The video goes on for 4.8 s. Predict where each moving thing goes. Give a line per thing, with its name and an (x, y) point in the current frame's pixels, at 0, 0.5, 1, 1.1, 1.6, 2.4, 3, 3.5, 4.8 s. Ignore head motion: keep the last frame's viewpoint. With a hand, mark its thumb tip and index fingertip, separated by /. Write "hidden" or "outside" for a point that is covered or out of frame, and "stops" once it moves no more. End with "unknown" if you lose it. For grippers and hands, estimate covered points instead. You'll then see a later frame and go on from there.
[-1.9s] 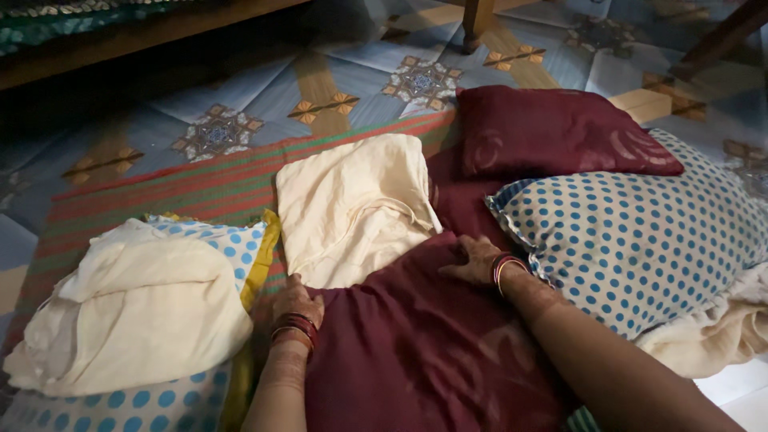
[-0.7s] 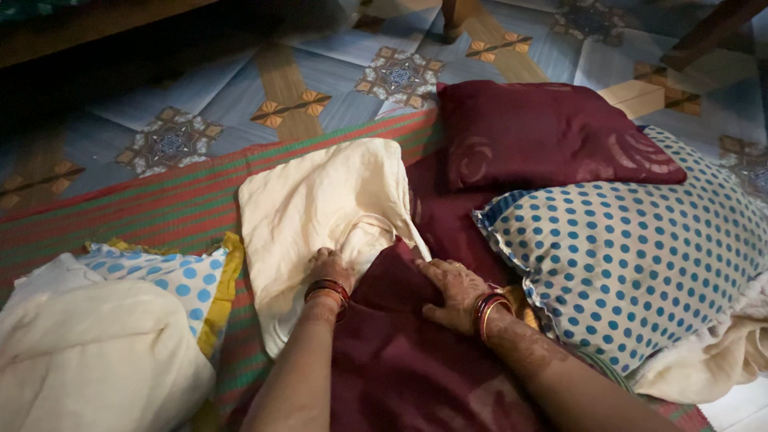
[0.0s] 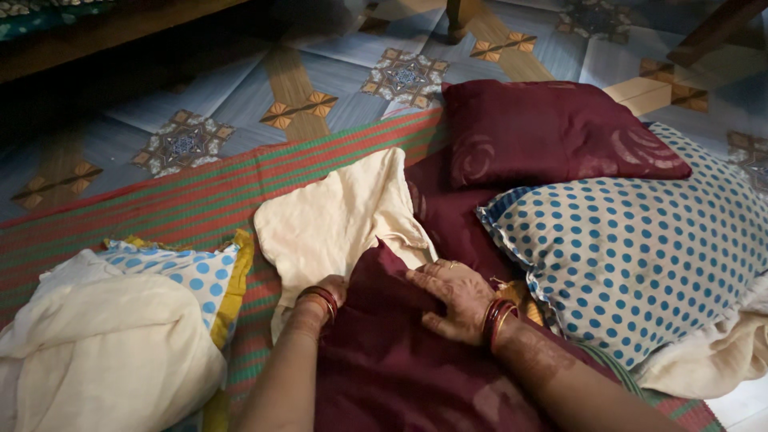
cream pillowcase: (338, 228) (331, 238) (329, 239) (329, 238) (329, 234) (319, 246) (353, 260) stops
maroon satin pillow: (414, 362) (423, 363) (430, 364) (431, 366) (432, 376) (427, 383) (419, 399) (419, 399) (433, 386)
left hand: (346, 291)/(346, 295) (355, 286)/(355, 272) (364, 265)/(363, 255) (362, 268)/(362, 262) (358, 275)/(358, 274) (364, 245)/(363, 227) (336, 287)/(344, 266) (341, 315)/(335, 293) (294, 339)/(273, 315)
right hand: (428, 318)/(409, 271) (424, 300)/(418, 256) (418, 296)/(417, 255) (418, 297)/(416, 253) (414, 301)/(412, 255) (421, 298)/(419, 257) (414, 282)/(417, 275) (410, 273)/(416, 267) (323, 362)/(314, 339)

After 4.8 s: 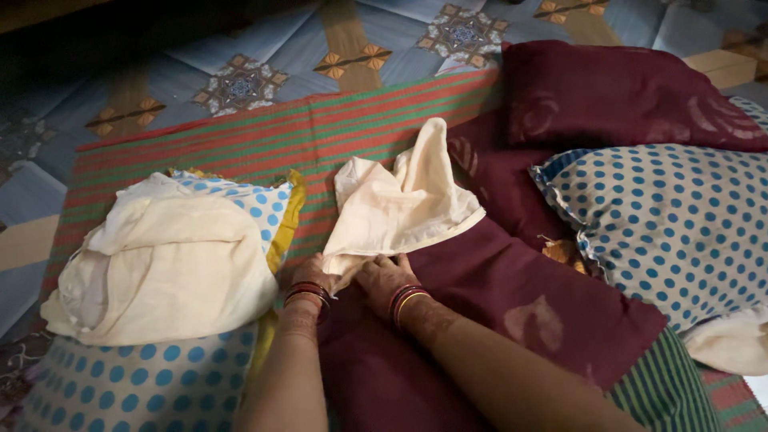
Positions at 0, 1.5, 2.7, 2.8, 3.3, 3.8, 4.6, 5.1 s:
left hand: (338, 277)/(319, 253) (328, 264)/(318, 243) (383, 290)/(375, 256) (383, 291)/(375, 256) (385, 290)/(373, 257) (388, 280)/(374, 250) (375, 279)/(373, 269) (333, 266)/(332, 256)
right hand: (368, 295)/(360, 274) (382, 309)/(377, 278) (474, 235)/(492, 202) (476, 226)/(494, 189) (447, 267)/(450, 229) (438, 259)/(430, 213) (452, 288)/(426, 244) (449, 276)/(433, 250)

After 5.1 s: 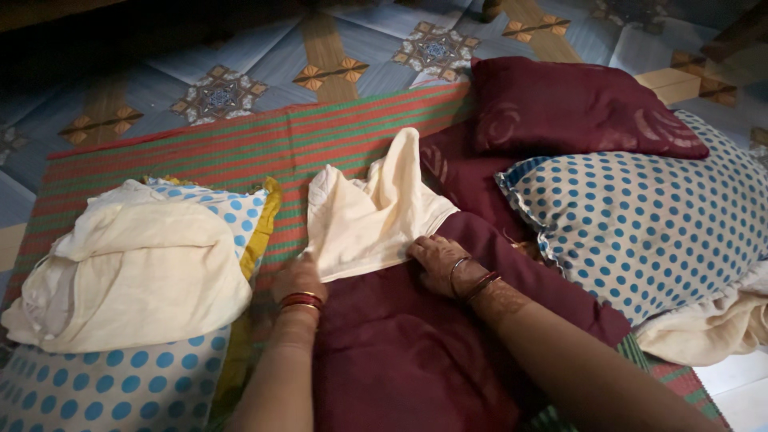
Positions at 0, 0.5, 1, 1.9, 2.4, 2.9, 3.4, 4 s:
cream pillowcase: (370, 222) (369, 222) (370, 217) (351, 212) (347, 212) (351, 209) (327, 214) (299, 206)
maroon satin pillow: (438, 334) (438, 334) (445, 347) (442, 333) (450, 322) (454, 316) (436, 301) (415, 318)
left hand: (311, 270)/(311, 260) (308, 288)/(293, 274) (322, 270)/(302, 266) (306, 281)/(300, 270) (325, 294)/(325, 287) (334, 302)/(325, 269) (357, 297)/(346, 264) (328, 240)/(314, 222)
right hand: (424, 276)/(408, 251) (426, 274)/(414, 251) (315, 326)/(338, 281) (322, 294)/(326, 291) (376, 272)/(378, 236) (451, 231)/(472, 196) (427, 203)/(442, 162) (373, 248)/(343, 201)

